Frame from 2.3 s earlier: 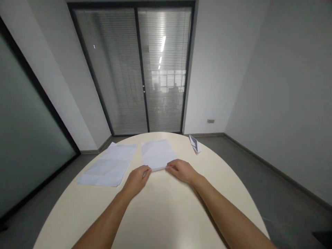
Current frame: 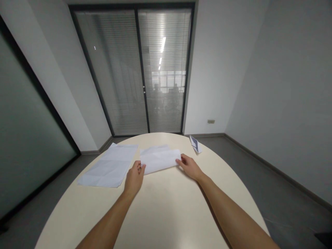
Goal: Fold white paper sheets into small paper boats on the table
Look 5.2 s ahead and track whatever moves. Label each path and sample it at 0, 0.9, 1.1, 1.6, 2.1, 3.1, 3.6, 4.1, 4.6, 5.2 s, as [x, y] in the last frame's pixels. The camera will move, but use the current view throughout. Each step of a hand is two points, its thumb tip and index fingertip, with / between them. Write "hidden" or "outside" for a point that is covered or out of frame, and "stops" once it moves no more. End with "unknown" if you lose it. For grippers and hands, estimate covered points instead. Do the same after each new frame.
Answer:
white paper sheet: [160, 159] [162, 157] [162, 157] [161, 156] [161, 156] [160, 164] [163, 170] [165, 174] stops
left hand: [145, 165]/[143, 165] [146, 167]/[143, 159] [145, 166]/[142, 159] [144, 165]/[142, 159] [143, 166]/[141, 160] [145, 169]/[144, 161] [156, 178]/[158, 169] [159, 180]/[161, 170] [158, 175]/[161, 170] [161, 177]/[159, 167]
right hand: [177, 160]/[178, 162] [177, 159]/[181, 164] [177, 158]/[182, 163] [178, 159]/[178, 158] [178, 159]/[178, 156] [178, 160]/[176, 157] [175, 162]/[171, 157] [170, 170]/[170, 160] [173, 168]/[175, 158] [171, 169]/[171, 159]

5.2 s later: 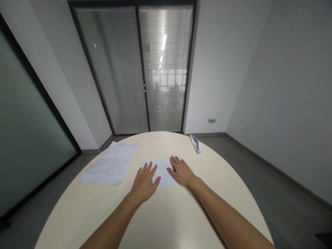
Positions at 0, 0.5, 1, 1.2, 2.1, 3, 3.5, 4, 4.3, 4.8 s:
white paper sheet: [163, 173] [159, 168] [161, 169] [160, 168] [157, 163] [162, 165] [167, 175] [165, 177] [161, 174] [164, 168]
left hand: [159, 177]/[157, 166] [154, 171]/[155, 165] [153, 174]/[154, 167] [150, 171]/[152, 166] [155, 174]/[158, 170] [161, 185]/[169, 179] [161, 175]/[165, 169] [159, 177]/[157, 166] [154, 173]/[154, 165] [161, 179]/[162, 170]
right hand: [168, 169]/[169, 159] [161, 178]/[159, 165] [167, 170]/[170, 159] [169, 169]/[172, 158] [165, 177]/[162, 166] [167, 166]/[167, 168] [165, 177]/[159, 166] [170, 167]/[171, 158] [161, 175]/[159, 164] [168, 167]/[171, 158]

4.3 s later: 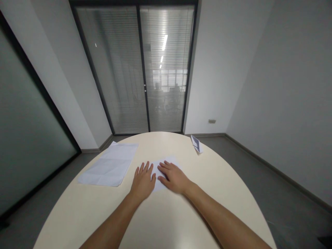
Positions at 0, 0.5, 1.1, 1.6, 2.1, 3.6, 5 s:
white paper sheet: [160, 174] [164, 169] [163, 165] [161, 165] [159, 163] stops
left hand: [154, 174]/[153, 165] [160, 180]/[162, 171] [157, 175]/[158, 172] [158, 177]/[161, 173] [157, 177]/[160, 175] [155, 175]/[158, 176] [153, 175]/[157, 167]
right hand: [161, 176]/[159, 165] [168, 168]/[171, 158] [164, 180]/[161, 167] [165, 183]/[160, 168] [164, 181]/[160, 169] [167, 172]/[168, 176] [171, 166]/[166, 158]

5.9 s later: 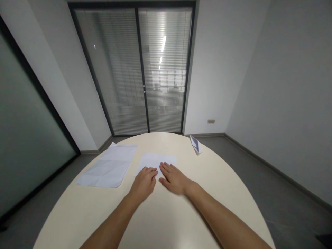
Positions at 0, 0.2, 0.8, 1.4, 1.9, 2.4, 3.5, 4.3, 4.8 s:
white paper sheet: [157, 165] [157, 168] [157, 173] [156, 172] [154, 170] [154, 167] stops
left hand: [154, 176]/[160, 172] [155, 178]/[161, 177] [154, 183]/[162, 175] [156, 183]/[160, 171] [155, 180]/[158, 169] [154, 178]/[157, 167] [157, 182]/[160, 172] stops
right hand: [160, 179]/[159, 167] [163, 173]/[165, 162] [161, 182]/[163, 164] [163, 176]/[165, 162] [158, 178]/[160, 162] [158, 178]/[155, 166] [162, 177]/[159, 167] [165, 171]/[163, 165] [165, 171]/[161, 168]

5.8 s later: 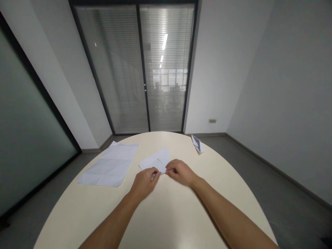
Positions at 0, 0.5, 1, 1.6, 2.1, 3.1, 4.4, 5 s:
white paper sheet: [157, 162] [157, 162] [158, 163] [157, 162] [158, 163] [164, 169] [163, 181] [162, 182]
left hand: [159, 172]/[159, 175] [155, 169]/[155, 168] [152, 168]/[153, 156] [158, 173]/[163, 165] [158, 174]/[159, 167] [158, 174]/[154, 165] [158, 173]/[159, 169] [159, 174]/[159, 167]
right hand: [167, 172]/[166, 173] [169, 172]/[168, 173] [167, 174]/[163, 169] [167, 173]/[163, 164] [167, 179]/[163, 178] [166, 180]/[161, 172] [165, 175]/[167, 178] [162, 182]/[164, 164]

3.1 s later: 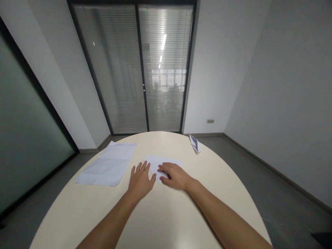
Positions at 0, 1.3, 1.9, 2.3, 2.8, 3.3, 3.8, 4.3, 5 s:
white paper sheet: [160, 168] [159, 180] [157, 181] [159, 173] [160, 172] [161, 171] [162, 171] [161, 172] [160, 170]
left hand: [154, 174]/[151, 164] [154, 173]/[155, 168] [154, 173]/[155, 166] [154, 175]/[155, 167] [154, 174]/[156, 176] [155, 176]/[156, 173] [153, 171]/[156, 166] [155, 173]/[157, 167] [156, 180]/[158, 171]
right hand: [162, 179]/[157, 171] [161, 174]/[162, 177] [158, 181]/[160, 163] [161, 174]/[168, 159] [163, 171]/[170, 158] unknown

